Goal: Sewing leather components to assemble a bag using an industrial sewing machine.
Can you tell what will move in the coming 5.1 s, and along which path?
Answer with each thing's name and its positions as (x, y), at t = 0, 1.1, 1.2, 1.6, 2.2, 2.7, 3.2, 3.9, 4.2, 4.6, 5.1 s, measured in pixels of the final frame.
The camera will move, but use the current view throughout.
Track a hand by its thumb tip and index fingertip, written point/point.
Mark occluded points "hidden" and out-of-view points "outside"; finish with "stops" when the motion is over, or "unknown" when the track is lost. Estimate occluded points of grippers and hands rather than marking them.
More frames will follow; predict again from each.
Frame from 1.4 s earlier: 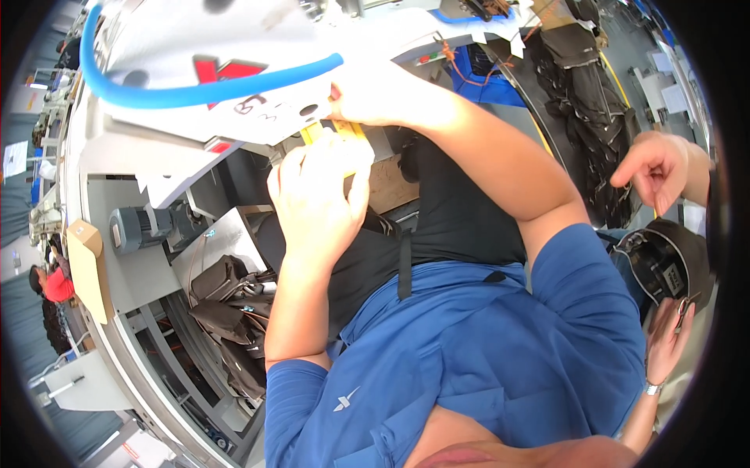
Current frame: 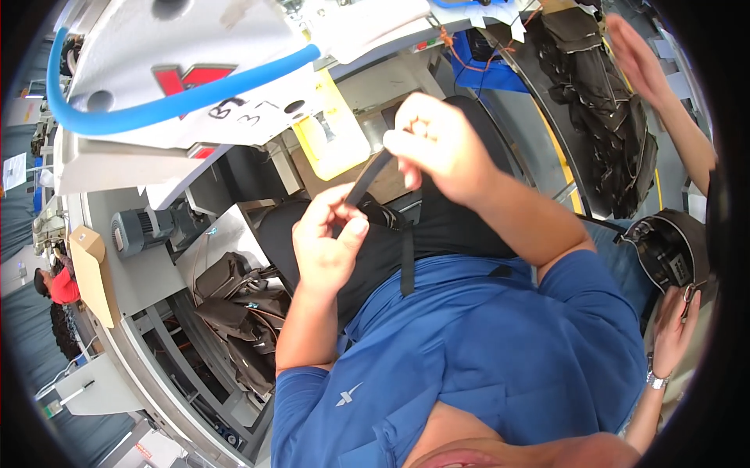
short dark leather strap with tan edges: (368, 177) (361, 236) (362, 237) (371, 246) (370, 245) (371, 239) (371, 243) (377, 253) (368, 259) (364, 250) (369, 257)
left hand: (360, 215)/(348, 190) (345, 240)/(348, 229) (343, 237)/(348, 229) (352, 240)/(361, 235) (348, 239)/(357, 237) (359, 242)/(357, 230) (360, 245)/(361, 233) (361, 245)/(357, 243) (351, 248)/(353, 246) (353, 242)/(351, 243) (362, 247)/(357, 253)
right hand: (391, 136)/(402, 137) (368, 256)/(369, 234) (368, 257)/(367, 233) (380, 268)/(398, 250) (378, 266)/(400, 248) (380, 262)/(409, 246) (383, 263)/(407, 246) (382, 273)/(411, 254) (377, 278)/(405, 262) (373, 268)/(400, 254) (376, 275)/(400, 260)

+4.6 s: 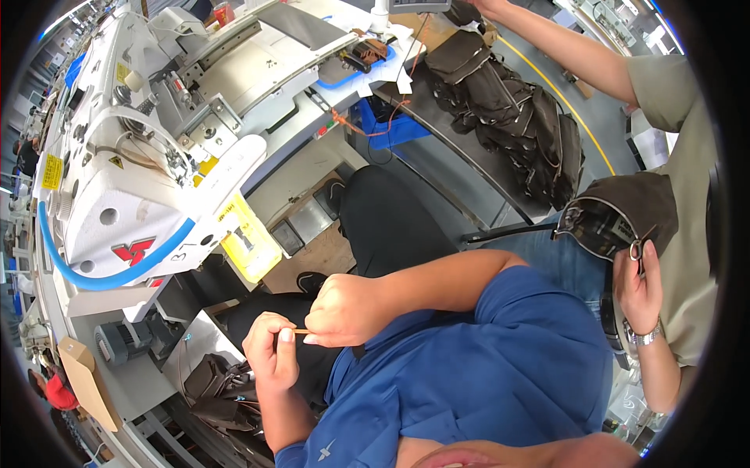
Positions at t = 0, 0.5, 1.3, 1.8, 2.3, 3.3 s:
left hand: (289, 326)/(290, 327) (298, 329)/(297, 335) (300, 335)/(300, 340) (299, 335)/(300, 340) (299, 335)/(306, 334) (310, 322)/(314, 313)
right hand: (313, 343)/(333, 327) (315, 349)/(334, 332) (316, 353)/(334, 337) (317, 354)/(334, 337) (320, 349)/(337, 330) (322, 69)/(319, 62)

